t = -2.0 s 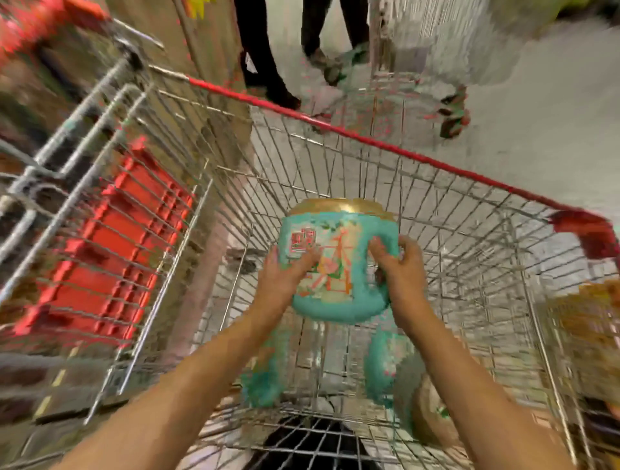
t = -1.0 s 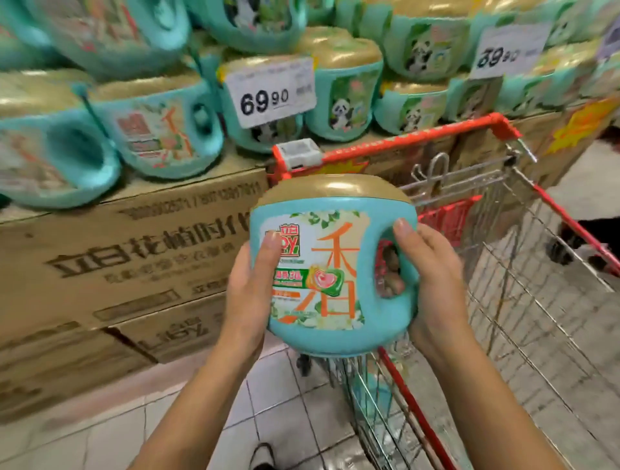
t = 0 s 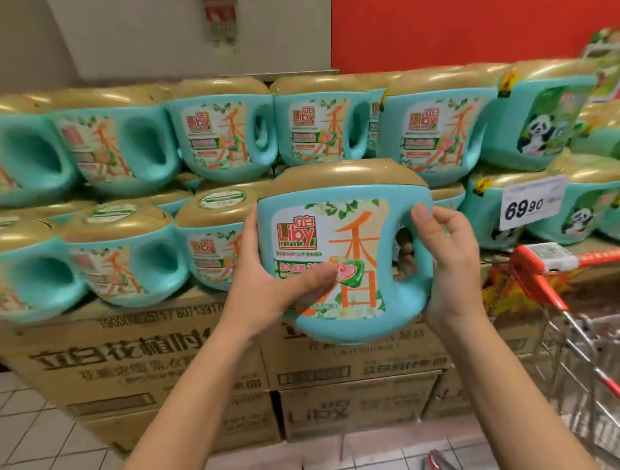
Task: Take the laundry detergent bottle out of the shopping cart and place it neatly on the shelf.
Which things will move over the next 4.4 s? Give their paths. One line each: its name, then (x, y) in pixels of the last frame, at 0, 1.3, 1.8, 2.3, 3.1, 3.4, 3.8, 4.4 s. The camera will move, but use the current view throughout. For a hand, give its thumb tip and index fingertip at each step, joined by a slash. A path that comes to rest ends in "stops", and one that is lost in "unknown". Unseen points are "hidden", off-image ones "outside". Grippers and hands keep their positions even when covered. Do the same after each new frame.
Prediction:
teal detergent bottle with gold lid: (345, 252) (328, 156) (333, 156) (330, 156) (324, 155) (323, 154) (330, 140) (330, 140)
left hand: (333, 274)/(287, 206) (320, 148)/(284, 119) (324, 149)/(291, 125) (325, 149)/(289, 123) (330, 153)/(288, 121) (322, 154)/(265, 122) (317, 275)/(315, 262) outside
right hand: (414, 202)/(415, 205) (341, 145)/(377, 121) (333, 234)/(374, 208) (337, 234)/(371, 208) (337, 231)/(375, 204) (342, 233)/(374, 205) (416, 308)/(417, 301) outside

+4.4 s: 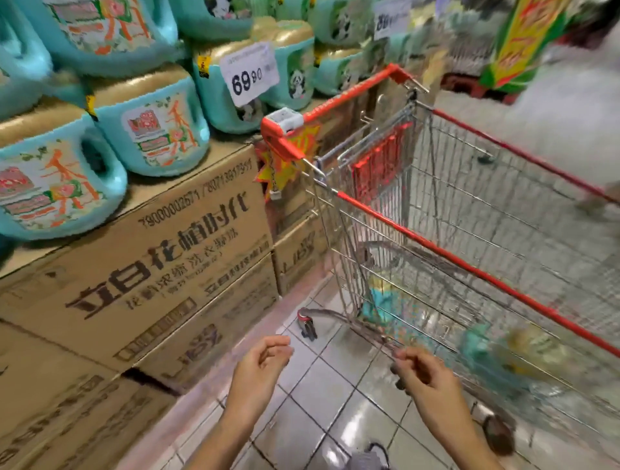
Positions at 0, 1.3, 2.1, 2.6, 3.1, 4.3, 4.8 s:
teal detergent bottle with gold lid: (528, 359) (556, 333) (515, 319) (490, 316) (518, 280) (533, 192) (435, 243)
left hand: (296, 351)/(299, 344) (546, 287)/(545, 283) (493, 329)/(491, 313) (466, 324)/(472, 306) (491, 273)/(485, 269) (500, 186)/(470, 188) (395, 253)/(354, 255)
right hand: (402, 365)/(397, 363) (555, 324)/(559, 329) (536, 334)/(540, 321) (506, 348)/(502, 335) (535, 297)/(532, 295) (560, 168)/(532, 190) (439, 198)/(426, 213)

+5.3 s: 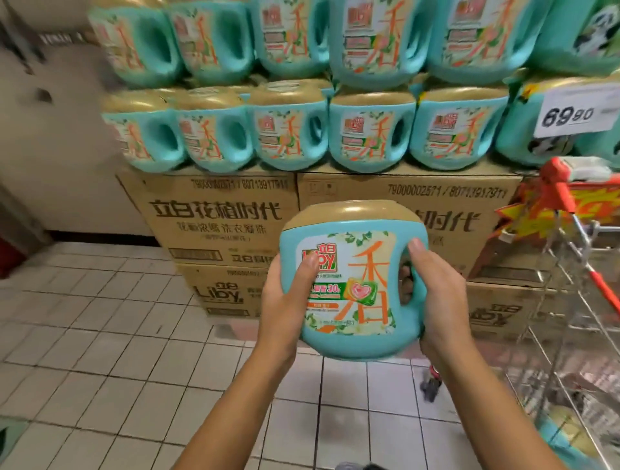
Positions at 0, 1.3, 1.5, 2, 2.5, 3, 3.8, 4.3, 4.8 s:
teal detergent bottle with gold lid: (354, 281) (272, 32) (277, 41) (288, 42) (291, 42) (288, 42) (280, 49) hidden hidden
left hand: (318, 261)/(313, 252) (228, 15)/(230, 16) (238, 19)/(236, 16) (251, 26)/(243, 15) (251, 26)/(246, 15) (252, 30)/(234, 14) (264, 221)/(268, 215) (336, 330)/(342, 331) (539, 465)/outside
right hand: (406, 244)/(394, 260) (267, 3)/outside (267, 21)/(286, 4) (293, 81)/(315, 70) (276, 106)/(314, 91) (275, 105)/(313, 89) (339, 241)/(332, 233) (380, 461)/(376, 447) outside

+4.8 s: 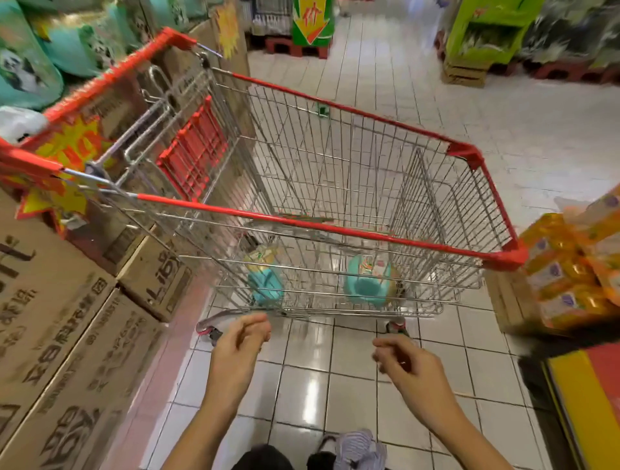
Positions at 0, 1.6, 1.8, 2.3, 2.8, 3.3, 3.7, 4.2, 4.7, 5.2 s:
teal detergent bottle with gold lid: (370, 279) (370, 268) (362, 264) (344, 252) (344, 254) (341, 213) (351, 140) (349, 102) (283, 135) (87, 442)
left hand: (265, 327)/(270, 317) (354, 273)/(351, 273) (351, 271)/(349, 271) (338, 264)/(314, 265) (338, 257)/(331, 261) (328, 208)/(319, 219) (334, 137)/(324, 150) (326, 104)/(307, 115) (246, 150)/(222, 168) outside
right hand: (379, 351)/(372, 348) (371, 279)/(388, 285) (367, 279)/(386, 279) (352, 255)/(368, 245) (352, 259)/(354, 270) (351, 217)/(352, 227) (362, 148)/(368, 158) (368, 113)/(364, 127) (291, 141)/(282, 148) (128, 362)/(131, 346)

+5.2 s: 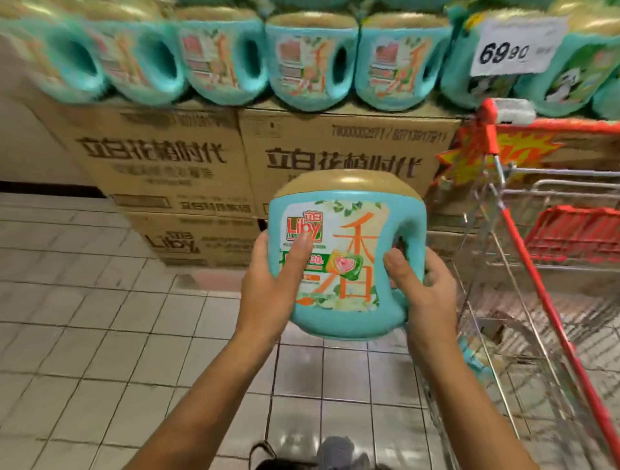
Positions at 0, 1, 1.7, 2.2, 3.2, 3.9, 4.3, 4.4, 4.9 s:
teal detergent bottle with gold lid: (346, 255) (77, 75) outside outside outside outside outside outside outside
left hand: (311, 236)/(302, 232) (37, 68)/(41, 70) outside outside outside outside outside outside outside
right hand: (389, 257)/(387, 256) (98, 65)/(124, 69) outside outside (118, 63)/(145, 59) (121, 11)/(147, 13) outside outside outside

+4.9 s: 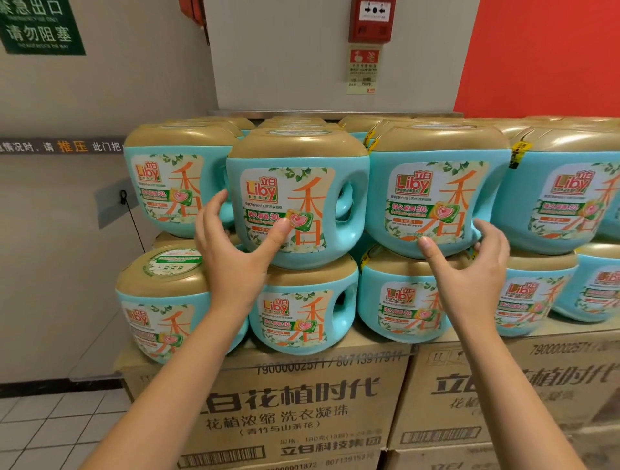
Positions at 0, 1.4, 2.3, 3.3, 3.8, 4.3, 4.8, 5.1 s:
left hand: (278, 219)/(230, 195) outside outside outside outside outside outside outside

